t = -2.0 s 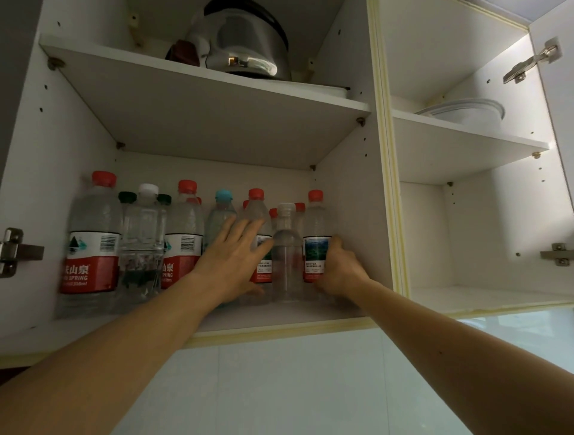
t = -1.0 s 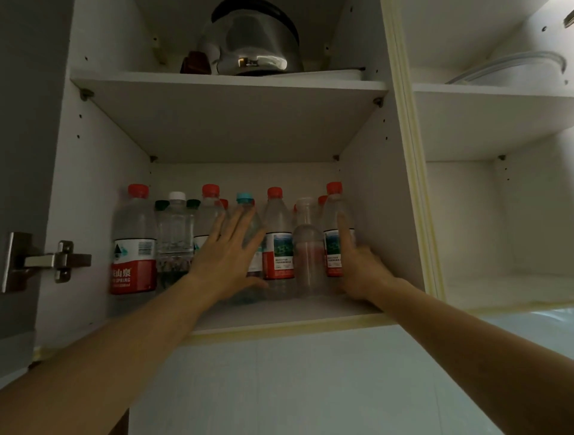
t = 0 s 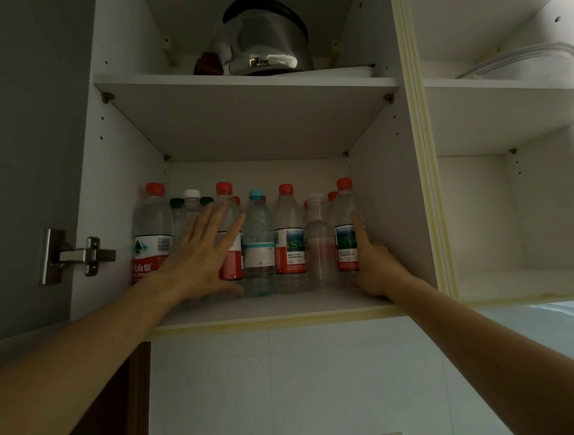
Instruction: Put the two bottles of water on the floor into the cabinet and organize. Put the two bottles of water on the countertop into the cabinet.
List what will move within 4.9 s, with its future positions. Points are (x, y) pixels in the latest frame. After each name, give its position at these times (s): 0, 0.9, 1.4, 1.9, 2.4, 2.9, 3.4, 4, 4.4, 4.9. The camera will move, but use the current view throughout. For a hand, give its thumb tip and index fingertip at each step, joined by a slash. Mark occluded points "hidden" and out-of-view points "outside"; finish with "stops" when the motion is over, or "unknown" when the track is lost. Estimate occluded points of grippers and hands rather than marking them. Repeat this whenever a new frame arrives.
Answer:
left hand: (245, 292)/(239, 210) (325, 287)/(311, 242) outside outside outside outside outside outside outside outside
right hand: (346, 275)/(354, 210) (368, 282)/(370, 260) outside outside outside outside outside outside outside outside

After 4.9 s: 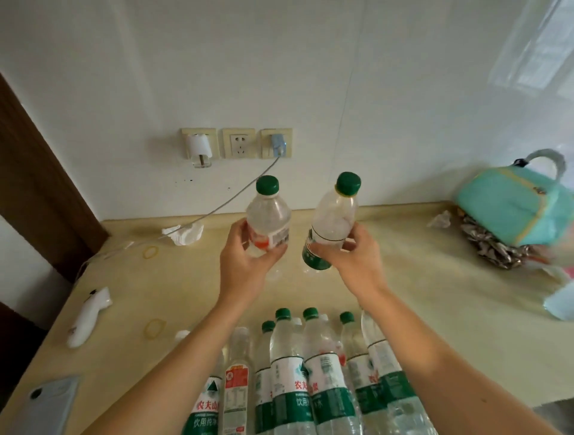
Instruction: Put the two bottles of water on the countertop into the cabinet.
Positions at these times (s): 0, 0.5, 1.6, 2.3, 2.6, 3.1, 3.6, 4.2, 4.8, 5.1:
green-capped bottle with red and white label: (268, 226) outside outside outside outside outside stops
green-capped water bottle with green label: (329, 226) outside outside outside outside outside stops
green-capped water bottle with green label: (290, 377) (290, 377) (290, 377) (290, 377) (290, 377) (290, 377) (290, 377) (289, 382) (291, 364) (290, 295)
green-capped water bottle with green label: (326, 375) (326, 375) (326, 375) (326, 375) (326, 375) (326, 375) (326, 375) (327, 379) (333, 380) (328, 300)
left hand: (287, 244)/(261, 220) outside outside outside outside outside (302, 245)/(302, 258) (297, 320)/(275, 311) (290, 289)/(287, 281) (288, 242)/(283, 229)
right hand: (310, 243)/(329, 220) outside outside outside outside outside (350, 256)/(342, 252) (299, 327)/(314, 302) (315, 309)/(316, 325) (317, 257)/(321, 248)

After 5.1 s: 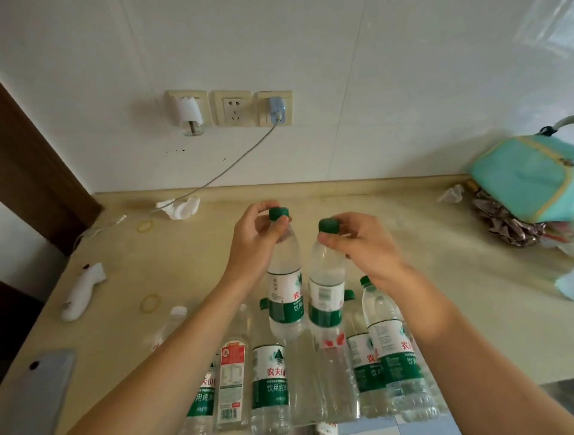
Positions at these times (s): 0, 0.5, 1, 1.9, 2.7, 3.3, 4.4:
green-capped water bottle with green label: (285, 276) (282, 239) (287, 237) (277, 233) hidden hidden outside
green-capped water bottle with green label: (326, 283) (313, 243) (316, 238) (331, 222) hidden hidden outside
left hand: (284, 219)/(279, 205) (286, 226)/(279, 210) (298, 235)/(273, 208) (293, 249)/(270, 230) unknown
right hand: (316, 236)/(321, 225) (309, 228)/(314, 213) (307, 234)/(312, 218) (318, 247)/(324, 220) unknown

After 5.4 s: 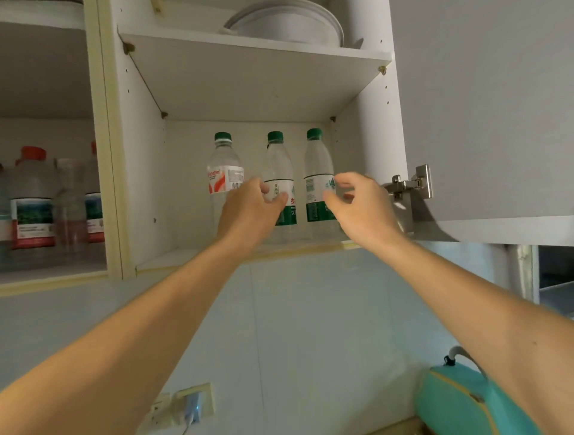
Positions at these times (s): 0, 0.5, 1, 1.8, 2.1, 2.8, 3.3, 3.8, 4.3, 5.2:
green-capped water bottle with green label: outside outside outside outside outside outside outside outside outside (231, 237)
white-capped bottle with red and white label: hidden hidden outside outside outside outside outside outside outside (372, 238)
left hand: (286, 190)/(272, 190) (269, 380)/(267, 373) outside outside outside outside outside outside outside (275, 256)/(252, 232)
right hand: (326, 191)/(332, 178) (327, 382)/(320, 360) outside outside outside outside outside outside outside (336, 264)/(348, 244)

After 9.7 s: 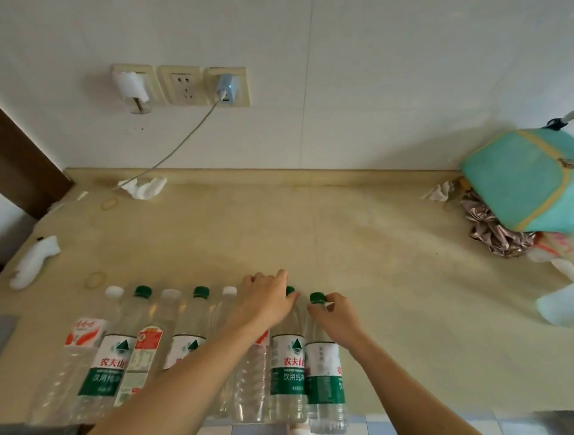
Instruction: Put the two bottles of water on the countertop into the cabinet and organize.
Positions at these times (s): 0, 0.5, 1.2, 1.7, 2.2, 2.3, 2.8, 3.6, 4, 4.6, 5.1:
green-capped water bottle with green label: (288, 356) (296, 334) (301, 277) (294, 270) (291, 269) (290, 268) (305, 192) hidden hidden hidden hidden
green-capped water bottle with green label: (324, 362) (334, 344) (349, 270) (344, 267) (342, 270) (344, 270) (384, 212) hidden hidden hidden hidden
left hand: (300, 289)/(286, 279) (313, 265)/(311, 259) (303, 258)/(305, 239) (311, 288)/(280, 249) (313, 288)/(288, 261) (310, 289)/(287, 264) (330, 228)/(302, 190) unknown
right hand: (309, 304)/(321, 300) (328, 281)/(329, 281) (348, 259)/(353, 237) (340, 298)/(347, 265) (324, 292)/(335, 269) (325, 294)/(336, 274) (344, 251)/(363, 225) unknown

